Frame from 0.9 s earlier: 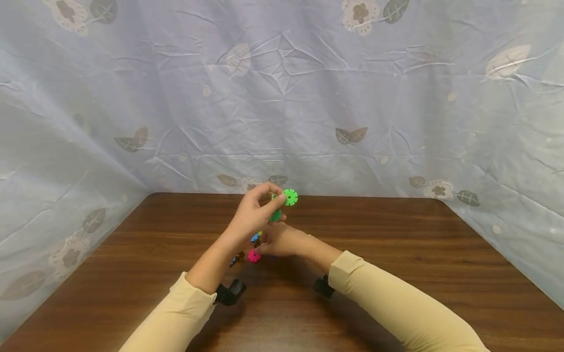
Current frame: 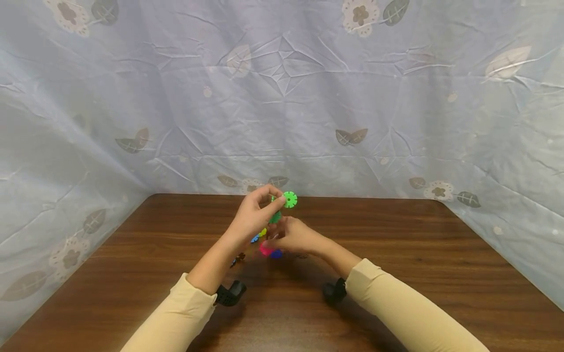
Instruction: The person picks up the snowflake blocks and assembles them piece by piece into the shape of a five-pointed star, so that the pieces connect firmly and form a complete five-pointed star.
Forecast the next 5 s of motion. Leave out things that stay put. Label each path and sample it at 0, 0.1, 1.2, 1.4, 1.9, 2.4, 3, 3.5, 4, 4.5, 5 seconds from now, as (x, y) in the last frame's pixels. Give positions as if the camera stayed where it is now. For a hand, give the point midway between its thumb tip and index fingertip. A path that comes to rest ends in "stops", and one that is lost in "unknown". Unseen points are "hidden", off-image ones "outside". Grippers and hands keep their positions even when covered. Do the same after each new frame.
green snowflake block assembly: (285, 204) (285, 204) (297, 216) (298, 216) (301, 218) (300, 219) (300, 220) (298, 218) (292, 221) (290, 212) (288, 198)
pink and white snowflake cluster: (268, 246) (274, 241) (329, 227) (330, 226) (331, 223) (329, 224) (327, 226) (323, 225) (316, 231) (316, 228) (312, 220)
left hand: (285, 200) (285, 200) (298, 210) (299, 211) (302, 214) (302, 217) (300, 216) (300, 216) (296, 217) (295, 205) (306, 208)
right hand: (265, 242) (271, 235) (319, 223) (319, 222) (317, 224) (314, 226) (311, 228) (309, 228) (312, 225) (314, 221) (313, 214)

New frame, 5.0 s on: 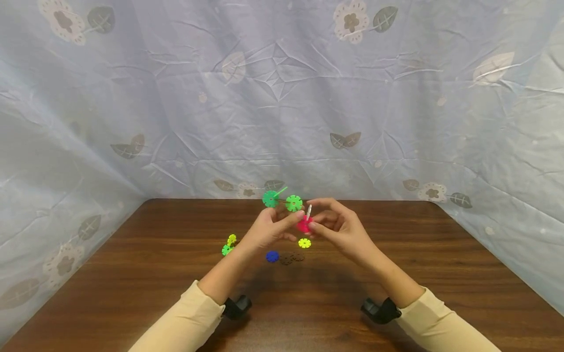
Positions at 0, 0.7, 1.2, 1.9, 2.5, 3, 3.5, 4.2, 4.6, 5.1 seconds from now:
green snowflake block assembly: (283, 200) (274, 197) (277, 198) (277, 198) (277, 200) (283, 202) (285, 201) (287, 202) (290, 203) (294, 195)
pink and white snowflake cluster: (306, 222) (297, 219) (298, 222) (298, 224) (298, 226) (302, 230) (303, 230) (303, 232) (304, 234) (309, 227)
yellow snowflake block: (304, 243) (304, 243) (303, 243) (302, 243) (310, 222) (322, 206) (316, 209) (313, 212) (315, 215) (319, 206)
left hand: (301, 210) (299, 209) (300, 211) (301, 213) (302, 214) (306, 218) (307, 219) (307, 221) (310, 223) (313, 214)
right hand: (308, 216) (311, 214) (303, 239) (298, 240) (311, 218) (324, 204) (319, 208) (315, 210) (317, 212) (322, 204)

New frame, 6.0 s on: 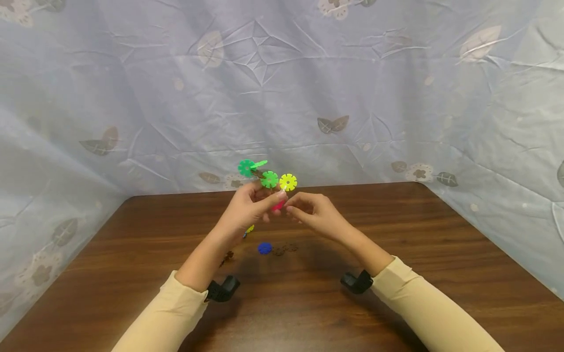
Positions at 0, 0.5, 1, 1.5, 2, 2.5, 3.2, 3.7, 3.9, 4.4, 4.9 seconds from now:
green snowflake block assembly: (260, 174) (256, 173) (257, 173) (258, 174) (258, 175) (257, 176) (266, 181) (267, 180) (267, 182) (270, 183) (272, 185)
pink and white snowflake cluster: (279, 204) (275, 203) (276, 203) (277, 204) (278, 205) (277, 204) (278, 212) (275, 214) (275, 214) stops
yellow snowflake block: (288, 182) (285, 180) (286, 181) (287, 183) (286, 183) (285, 182) (290, 192) (290, 196) (290, 198) (293, 200) (295, 203)
blue, yellow and brown snowflake cluster: (227, 257) (227, 257) (225, 257) (223, 257) (236, 252) (273, 238) (308, 216) (310, 213) stops
right hand: (286, 209) (236, 243) (224, 259) (223, 261) (236, 246) (268, 229) (303, 207) stops

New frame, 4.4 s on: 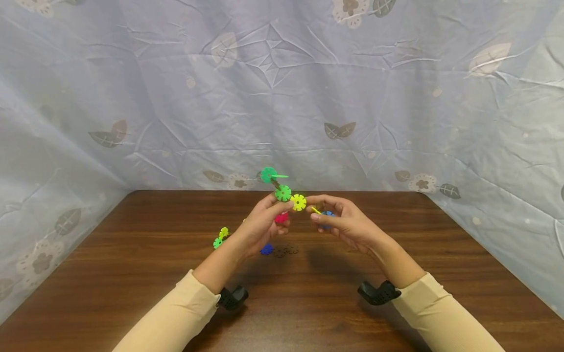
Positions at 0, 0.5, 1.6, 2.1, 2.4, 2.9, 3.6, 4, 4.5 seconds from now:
green snowflake block assembly: (277, 185) (279, 186) (279, 185) (276, 184) (275, 185) (276, 186) (269, 175) (272, 166) (269, 164)
pink and white snowflake cluster: (281, 218) (283, 219) (285, 219) (282, 218) (282, 219) (284, 220) (266, 204) (261, 195) (257, 192)
yellow snowflake block: (299, 202) (300, 206) (301, 204) (299, 203) (299, 202) (298, 204) (288, 196) (286, 189) (279, 189)
blue, yellow and brown snowflake cluster: (324, 215) (323, 215) (323, 207) (321, 206) (320, 206) (319, 209) (307, 205) (305, 201) (299, 203)
left hand: (292, 200) (294, 201) (295, 199) (292, 199) (291, 198) (292, 200) (281, 192) (276, 187) (296, 197)

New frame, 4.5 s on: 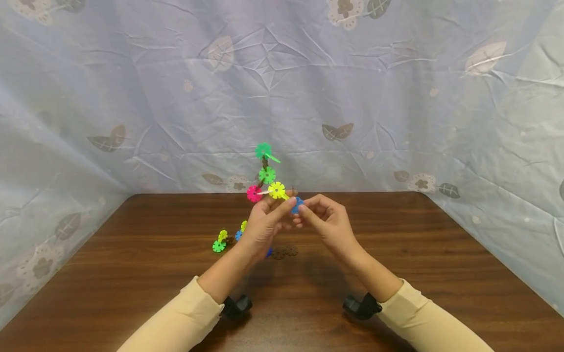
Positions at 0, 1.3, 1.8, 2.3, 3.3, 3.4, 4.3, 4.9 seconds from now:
green snowflake block assembly: (266, 166) (264, 165) (269, 163) (274, 163) (287, 166) (287, 165) (293, 166) (281, 168)
pink and white snowflake cluster: (255, 194) (249, 191) (252, 188) (255, 185) (262, 184) (262, 183) (264, 178) (258, 187)
brown snowflake block: (292, 252) (290, 249) (290, 245) (304, 209) (302, 189) stops
right hand: (298, 208) (289, 253) (288, 243) (302, 205) (307, 189) stops

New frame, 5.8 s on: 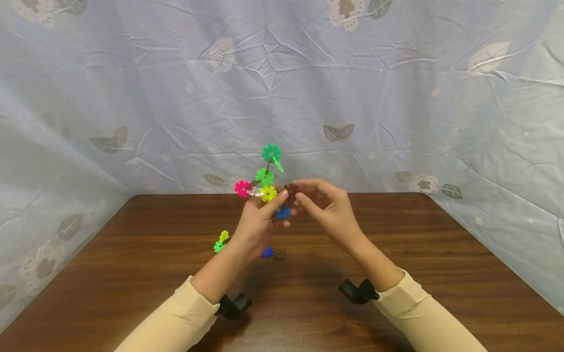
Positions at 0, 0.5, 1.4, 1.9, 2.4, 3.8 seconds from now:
green snowflake block assembly: (267, 169) (229, 158) (228, 157) (231, 159) (234, 160) (267, 175)
pink and white snowflake cluster: (243, 189) (207, 179) (206, 178) (209, 179) (212, 181) (242, 188)
yellow snowflake block: (269, 194) (233, 181) (232, 181) (234, 183) (236, 185) (262, 198)
blue, yellow and brown snowflake cluster: (282, 211) (248, 200) (247, 199) (249, 201) (250, 203) (270, 219)
brown snowflake block: (291, 193) (256, 179) (254, 178) (257, 181) (258, 182) (277, 202)
yellow and light blue snowflake cluster: (243, 229) (243, 229) (242, 231) (242, 230) (245, 227) (311, 205)
left hand: (286, 191) (249, 179) (249, 178) (251, 180) (253, 183) (278, 201)
right hand: (295, 192) (263, 210) (240, 225) (238, 221) (245, 216) (305, 209)

